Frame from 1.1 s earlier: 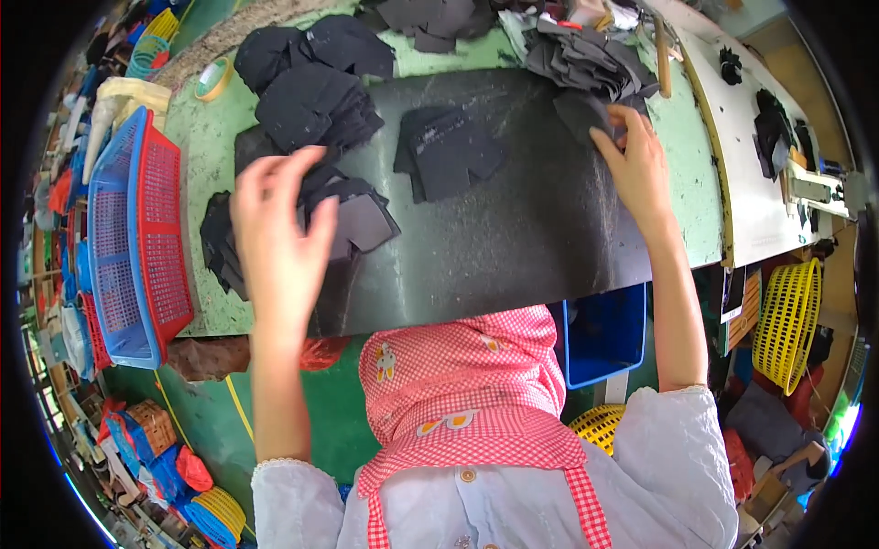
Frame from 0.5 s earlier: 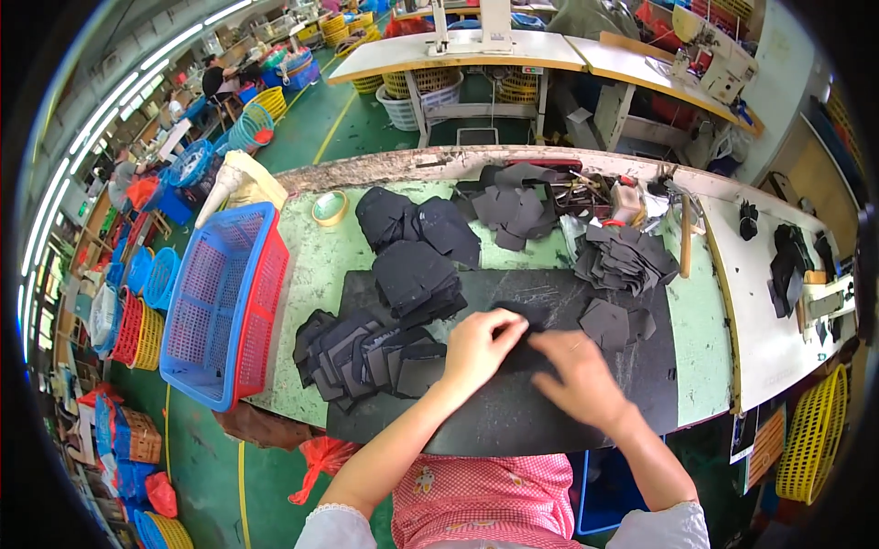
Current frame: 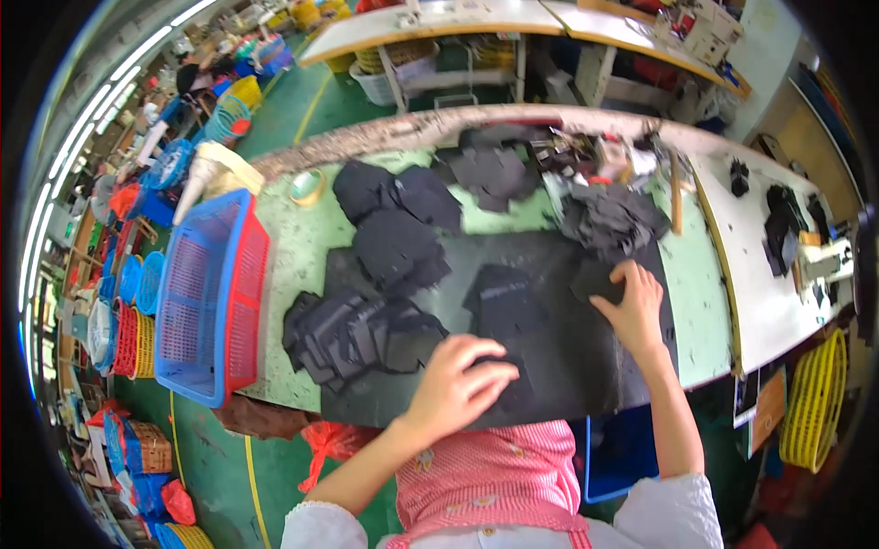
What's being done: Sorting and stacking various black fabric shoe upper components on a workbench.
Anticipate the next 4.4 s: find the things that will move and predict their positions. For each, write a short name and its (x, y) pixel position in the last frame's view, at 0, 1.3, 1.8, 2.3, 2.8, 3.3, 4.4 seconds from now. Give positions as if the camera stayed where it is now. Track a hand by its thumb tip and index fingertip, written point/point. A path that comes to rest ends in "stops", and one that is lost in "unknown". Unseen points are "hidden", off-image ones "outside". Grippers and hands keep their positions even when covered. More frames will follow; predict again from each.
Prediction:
dark navy fabric shoe piece: (505, 384) (502, 388) (502, 388) (502, 388) (497, 380) (411, 344) (411, 344)
gray notched reinforcement piece: (596, 283) (543, 347) (514, 341) (495, 389) (499, 389) (410, 358) (410, 358)
gray notched reinforcement piece: hidden hidden (556, 289) (556, 289) (556, 289) (563, 284) (519, 347)
left hand: (502, 384)/(512, 373) (521, 337)/(510, 343) (508, 337)/(489, 336) (482, 390)/(469, 397) (477, 387)/(485, 362) (491, 336)/(497, 297) (542, 368)/(511, 368)
right hand: (598, 299)/(616, 275) (549, 330)/(553, 320) (529, 344)/(531, 339) (525, 388)/(535, 396) (530, 384)/(537, 362) (571, 297)/(585, 275) (530, 368)/(539, 354)

